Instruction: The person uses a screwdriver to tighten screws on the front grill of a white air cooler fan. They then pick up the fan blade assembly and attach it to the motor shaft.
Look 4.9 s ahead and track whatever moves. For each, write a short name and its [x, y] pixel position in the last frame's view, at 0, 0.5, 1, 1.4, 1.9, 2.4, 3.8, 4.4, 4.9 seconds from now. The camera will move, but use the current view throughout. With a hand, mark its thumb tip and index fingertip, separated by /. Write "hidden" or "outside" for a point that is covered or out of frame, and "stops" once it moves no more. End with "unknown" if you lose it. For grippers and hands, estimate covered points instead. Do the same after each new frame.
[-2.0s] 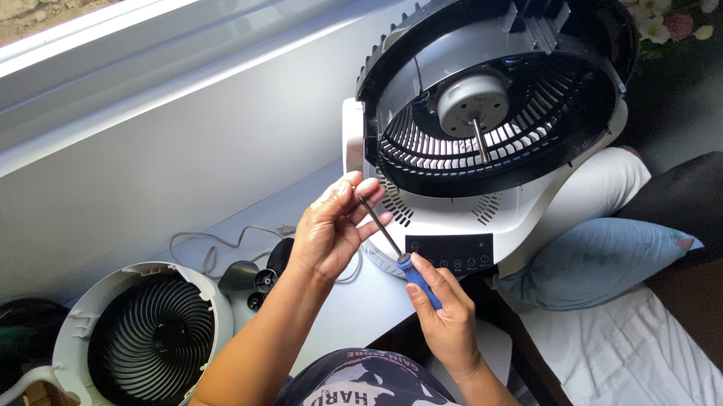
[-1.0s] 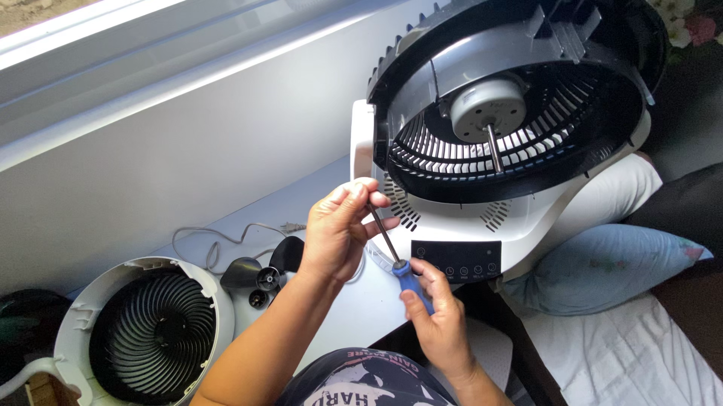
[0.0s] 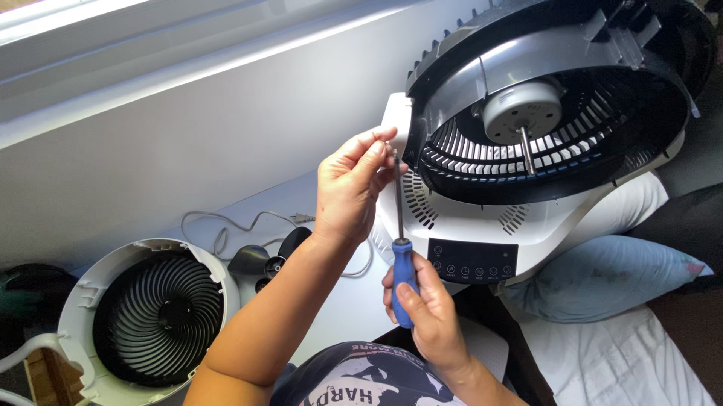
blue-handled screwdriver: [401, 241] [400, 251] [404, 252] [400, 252] [404, 248] [407, 245] [409, 212] [417, 201] [426, 201]
small metal screw: [394, 152] [386, 170] [389, 168] [390, 165] [390, 161] [392, 157] [421, 113] [421, 103] [417, 108]
left hand: [381, 145]/[393, 133] [381, 154]/[388, 147] [382, 158]/[387, 150] [383, 161]/[388, 153] [380, 156]/[392, 148] [383, 154]/[397, 145] [373, 145]/[378, 147] [412, 175]/[416, 181] [423, 179]/[425, 189]
right hand: [403, 286]/[393, 256] [407, 295]/[398, 259] [410, 295]/[403, 260] [401, 297]/[403, 258] [405, 291]/[406, 255] [405, 289]/[409, 254] [402, 251]/[397, 222] [425, 241]/[404, 214] [452, 231]/[415, 217]

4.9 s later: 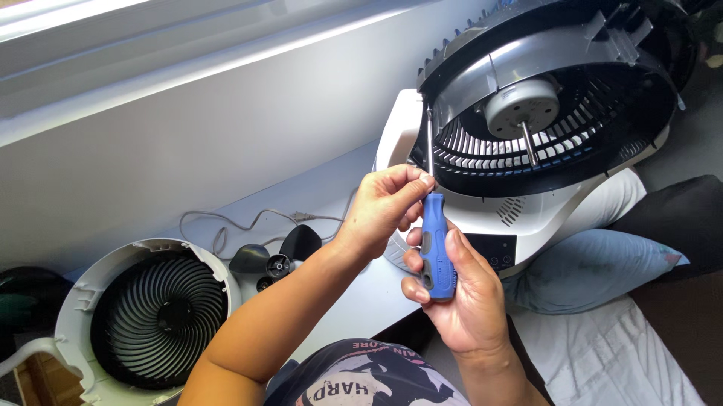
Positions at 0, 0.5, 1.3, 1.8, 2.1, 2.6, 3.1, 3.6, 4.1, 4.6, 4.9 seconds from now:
blue-handled screwdriver: [433, 201] [428, 206] [421, 197] [424, 201] [419, 201] [419, 197] [423, 183] [426, 179] [420, 189] [430, 210] [429, 213]
white and black air cooler fan body: [524, 140] [524, 140] [524, 140] [524, 140] [524, 140] [524, 140] [524, 140] [524, 140] [524, 140] [507, 155] [509, 155]
left hand: [430, 179]/[431, 189] [442, 191]/[427, 191] [392, 229]/[424, 202] [404, 226]/[427, 201] [410, 211]/[435, 199] [409, 211]/[426, 189] [409, 197]/[427, 185] [416, 192]/[433, 181] [395, 159]/[380, 154] [408, 157]/[402, 98] [414, 163]/[401, 100]
right hand: [460, 231]/[421, 216] [395, 303]/[441, 235] [391, 285]/[438, 257] [403, 285]/[447, 248] [416, 271]/[428, 243] [418, 260]/[434, 223] [422, 255]/[425, 217] [404, 253]/[438, 220] [396, 258]/[438, 222] [418, 273]/[454, 237] [413, 264]/[448, 238]

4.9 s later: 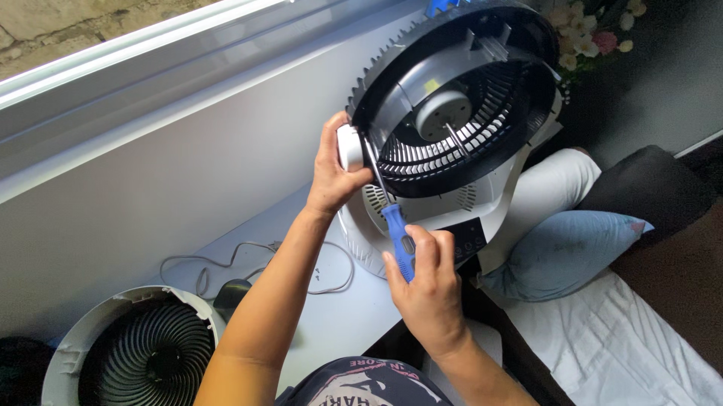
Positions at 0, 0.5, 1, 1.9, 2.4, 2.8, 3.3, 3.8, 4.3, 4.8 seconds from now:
right hand: [386, 258]/[411, 228] [372, 258]/[416, 218] [401, 232]/[389, 227] [403, 261]/[402, 223] [396, 255]/[398, 217] [389, 253]/[398, 214] [398, 252]/[402, 214] [388, 260]/[391, 220] [388, 261]/[391, 222] [402, 260]/[392, 219]

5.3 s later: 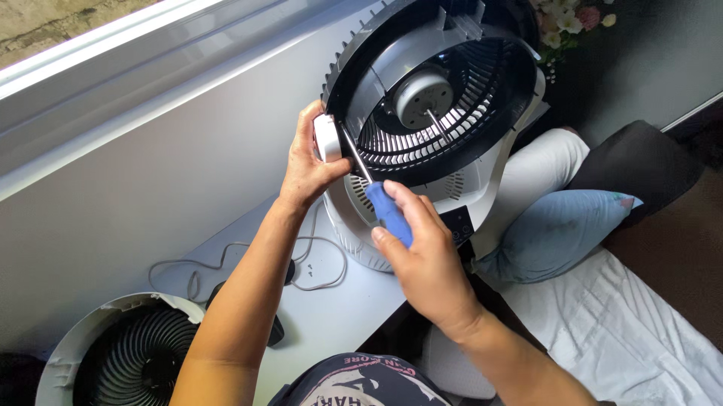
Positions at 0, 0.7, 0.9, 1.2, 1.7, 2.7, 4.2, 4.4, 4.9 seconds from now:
blue-handled screwdriver: [374, 188] [367, 195] [364, 197] [364, 199] [365, 195] [361, 194] [311, 262] stops
white and black air cooler fan body: [427, 131] [427, 133] [427, 133] [427, 133] [432, 134] [434, 129] [405, 142] stops
left hand: [350, 161]/[327, 104] [343, 180]/[311, 153] [359, 209]/[371, 209] [323, 163]/[316, 158] [349, 162]/[327, 104] [364, 150]/[334, 100] [250, 272]/[254, 261] [260, 270]/[261, 264] [292, 267]/[286, 263]
right hand: [378, 232]/[386, 186] [370, 247]/[379, 208] [361, 251]/[371, 207] [358, 260]/[359, 214] [385, 236]/[378, 194] [372, 226]/[372, 185] [323, 281]/[321, 264] stops

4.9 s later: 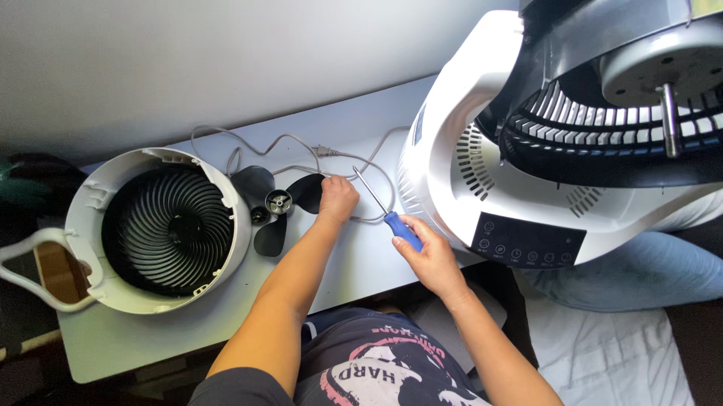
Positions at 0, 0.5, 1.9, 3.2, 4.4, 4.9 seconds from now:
blue-handled screwdriver: [389, 215] [403, 213] [410, 219] [450, 195] [447, 238] [461, 231]
left hand: [345, 195]/[341, 187] [368, 188]/[373, 187] [381, 165]/[383, 169] [423, 217]/[437, 214] [408, 147]/[423, 146] [433, 166]/[441, 161]
right hand: [395, 240]/[399, 219] [396, 251]/[410, 222] [409, 255]/[415, 226] [436, 218]/[461, 200] [439, 269]/[464, 237] [453, 263]/[480, 232]

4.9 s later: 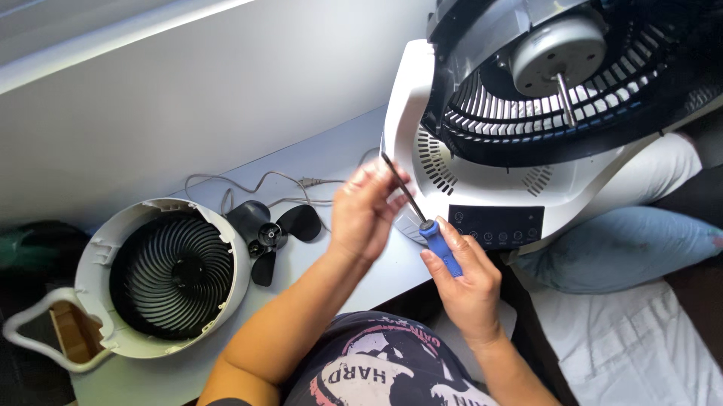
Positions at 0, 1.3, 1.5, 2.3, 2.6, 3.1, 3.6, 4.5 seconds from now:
blue-handled screwdriver: [425, 223] [424, 232] [427, 223] [430, 191] [428, 188] [432, 190] [442, 182] [424, 182]
small metal screw: hidden [418, 150] [422, 139] [431, 118] [429, 112] hidden hidden hidden
left hand: [388, 172]/[395, 167] [410, 153]/[426, 151] [414, 144]/[431, 140] [417, 149]/[426, 134] [419, 147]/[425, 130] [429, 152]/[437, 162] [427, 203]/[447, 163] [433, 196]/[432, 171]
right hand: [425, 253]/[440, 220] [423, 265]/[423, 234] [427, 256]/[427, 226] [426, 220]/[427, 191] [425, 217]/[426, 187] [440, 236]/[437, 200] [470, 256]/[451, 208] [426, 249]/[426, 219]

